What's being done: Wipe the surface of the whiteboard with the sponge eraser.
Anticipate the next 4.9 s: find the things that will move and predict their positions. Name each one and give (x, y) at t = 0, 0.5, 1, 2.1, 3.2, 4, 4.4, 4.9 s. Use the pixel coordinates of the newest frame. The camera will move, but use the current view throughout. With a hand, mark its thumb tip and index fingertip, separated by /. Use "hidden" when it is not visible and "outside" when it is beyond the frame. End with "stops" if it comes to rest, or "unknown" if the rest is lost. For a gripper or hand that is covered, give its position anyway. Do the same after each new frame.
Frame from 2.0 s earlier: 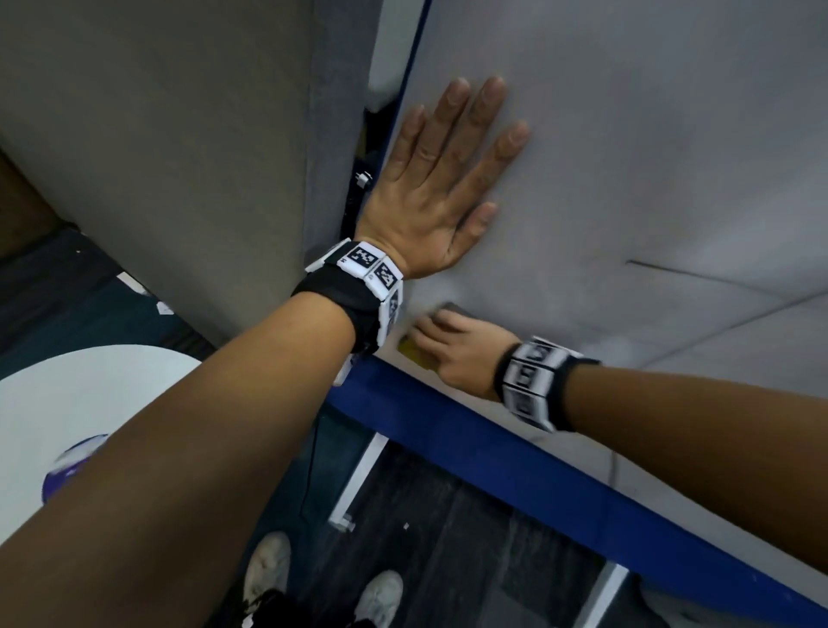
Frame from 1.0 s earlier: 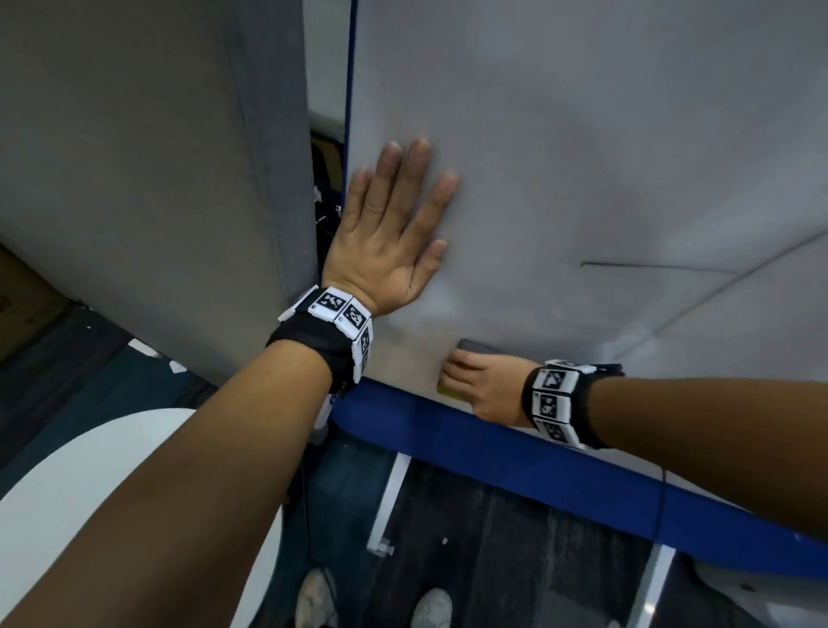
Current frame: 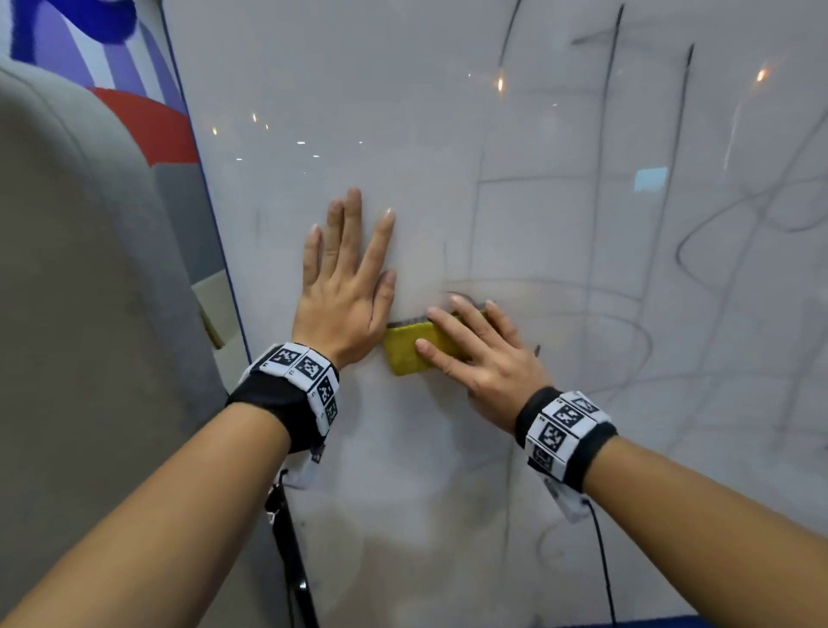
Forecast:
yellow sponge eraser: (437, 341) (461, 235) (469, 147) outside outside outside outside outside
left hand: (386, 271)/(380, 215) (387, 163)/(376, 93) (384, 208)/(377, 141) (435, 25)/outside outside outside (484, 5)/outside (486, 6)/outside
right hand: (470, 347)/(425, 333) (479, 269)/(445, 223) (491, 181)/(454, 129) (522, 32)/outside outside outside outside outside

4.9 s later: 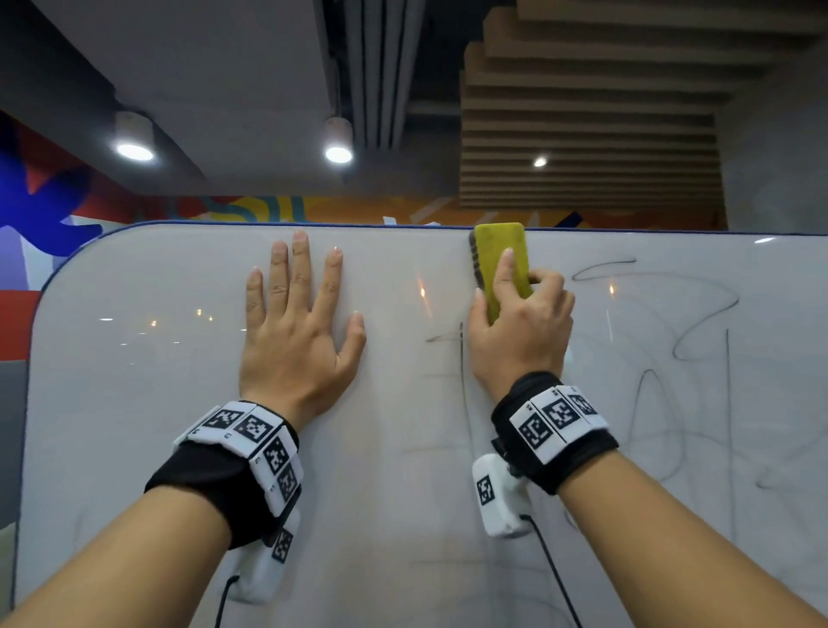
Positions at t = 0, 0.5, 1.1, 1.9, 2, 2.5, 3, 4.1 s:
yellow sponge eraser: (502, 273) (495, 290) (402, 333) (432, 402) (404, 454) (437, 428) (448, 600) outside
left hand: (353, 316)/(327, 250) (353, 320)/(327, 254) (347, 328)/(327, 264) (343, 368)/(324, 303) (344, 373)/(324, 308) (343, 506)/(329, 443) (347, 551)/(326, 488) (336, 585)/(326, 518)
right hand: (480, 294)/(505, 257) (472, 308)/(499, 272) (395, 372)/(408, 319) (413, 434)/(433, 383) (395, 502)/(402, 440) (470, 488)/(445, 407) outside/(435, 568) outside

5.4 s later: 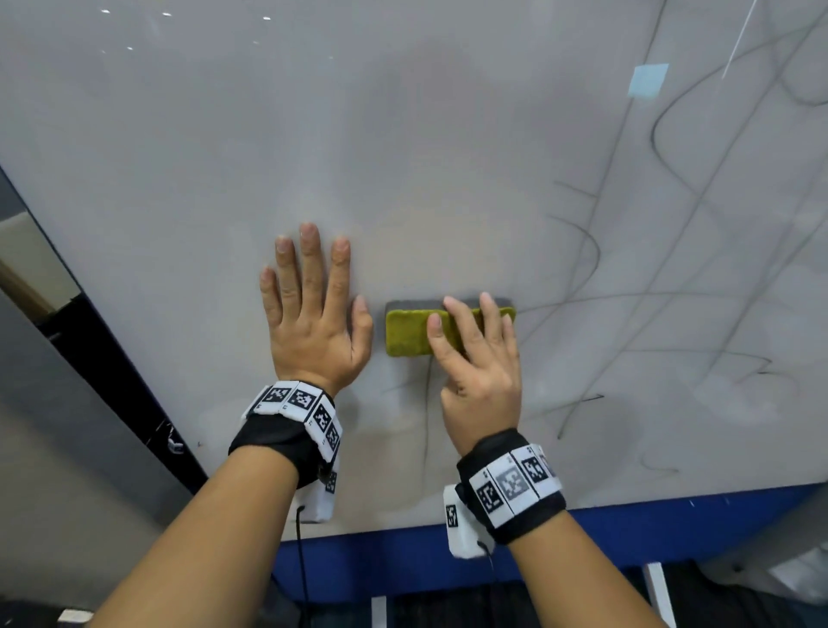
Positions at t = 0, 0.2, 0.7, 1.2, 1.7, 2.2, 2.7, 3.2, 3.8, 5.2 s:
yellow sponge eraser: (450, 329) (469, 241) (435, 361) (429, 362) (417, 416) (413, 438) (409, 481) (411, 516) (443, 403) (663, 129)
left hand: (358, 294)/(337, 237) (357, 294)/(333, 237) (355, 295)/(330, 243) (361, 304)/(327, 252) (362, 315)/(330, 264) (370, 354)/(341, 305) (384, 398)/(362, 364) (384, 407)/(364, 374) (376, 418)/(363, 369) (488, 25)/outside
right hand: (469, 355)/(436, 314) (491, 292)/(464, 229) (453, 366)/(424, 353) (452, 373)/(424, 352) (442, 424)/(408, 405) (437, 441)/(402, 433) (419, 479)/(399, 476) (418, 514)/(400, 515) (467, 408)/(436, 392) (612, 160)/(699, 103)

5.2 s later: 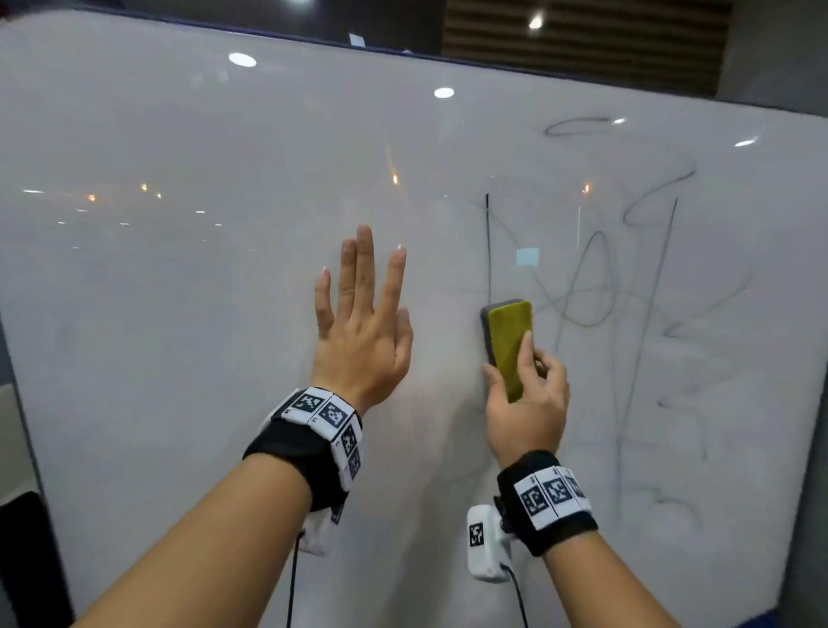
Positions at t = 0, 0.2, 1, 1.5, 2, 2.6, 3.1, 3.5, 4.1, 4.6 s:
yellow sponge eraser: (510, 350) (462, 363) (503, 181) (498, 204) (524, 80) (560, 96) (579, 99) (591, 108) (528, 351) (505, 394)
left hand: (395, 313)/(390, 249) (414, 315)/(408, 255) (431, 213)/(413, 148) (431, 216)/(413, 155) (430, 222)/(411, 161) (483, 134)/(463, 62) (480, 137)/(462, 65) (479, 137)/(460, 67) (466, 328)/(463, 278) (421, 422)/(426, 377)
right hand: (487, 368)/(523, 336) (444, 383)/(473, 347) (522, 221)/(492, 158) (515, 254)/(490, 181) (547, 120)/(518, 48) (580, 139)/(558, 68) (596, 140)/(578, 74) (607, 144)/(591, 79) (543, 385)/(528, 335) (512, 434)/(514, 378)

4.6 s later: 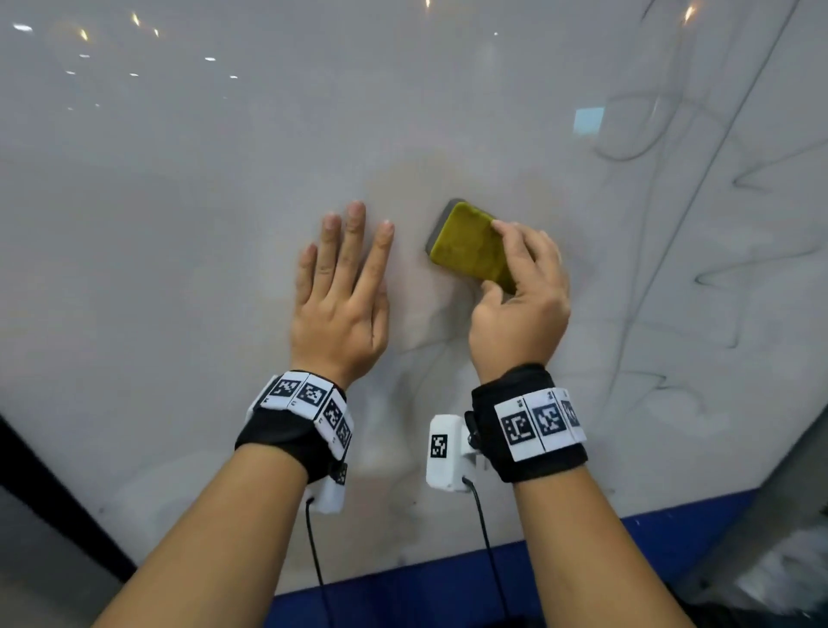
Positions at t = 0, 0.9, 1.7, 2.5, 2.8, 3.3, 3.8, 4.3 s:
yellow sponge eraser: (484, 249) (447, 359) (446, 321) (428, 441) (428, 484) (386, 512) (392, 525) (436, 540)
left hand: (372, 277)/(376, 219) (362, 300)/(376, 243) (368, 307)/(376, 254) (371, 405)/(392, 364) (370, 435)/(393, 397) (374, 436)/(392, 396) (380, 436)/(391, 398) (395, 445)/(388, 403)
right hand: (487, 299)/(497, 227) (455, 398)/(446, 345) (457, 358)/(444, 305) (437, 463)/(426, 432) (428, 511)/(430, 474) (373, 537)/(388, 497) (377, 545)/(403, 517) (422, 566)/(448, 538)

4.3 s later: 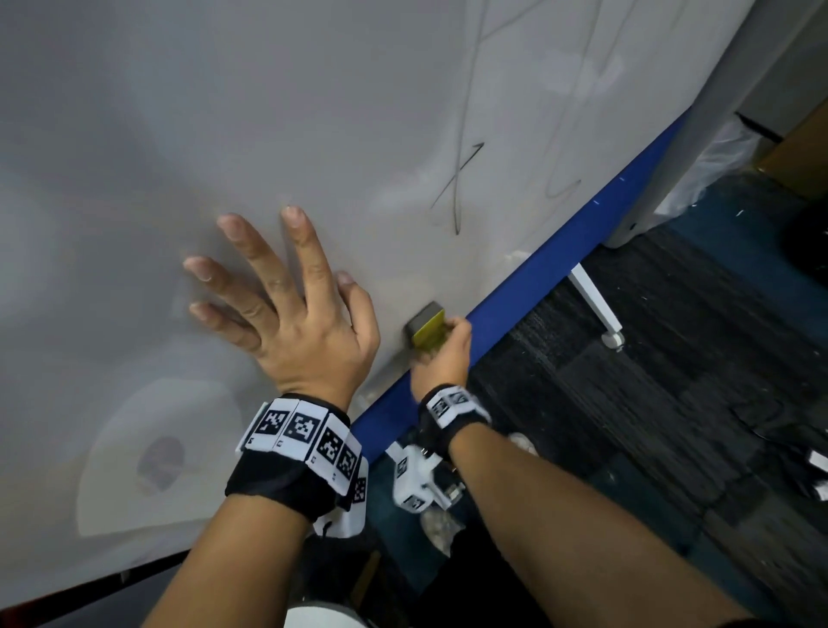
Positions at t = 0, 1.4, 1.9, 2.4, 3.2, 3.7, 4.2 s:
yellow sponge eraser: (431, 333) (453, 283) (476, 67) (404, 192) outside outside outside
left hand: (331, 273)/(276, 218) (350, 264)/(286, 210) (355, 246)/(274, 143) outside unknown
right hand: (429, 362)/(441, 324) (442, 311)/(468, 280) (449, 122)/(513, 45) (381, 229)/(429, 169) outside outside (470, 14)/outside

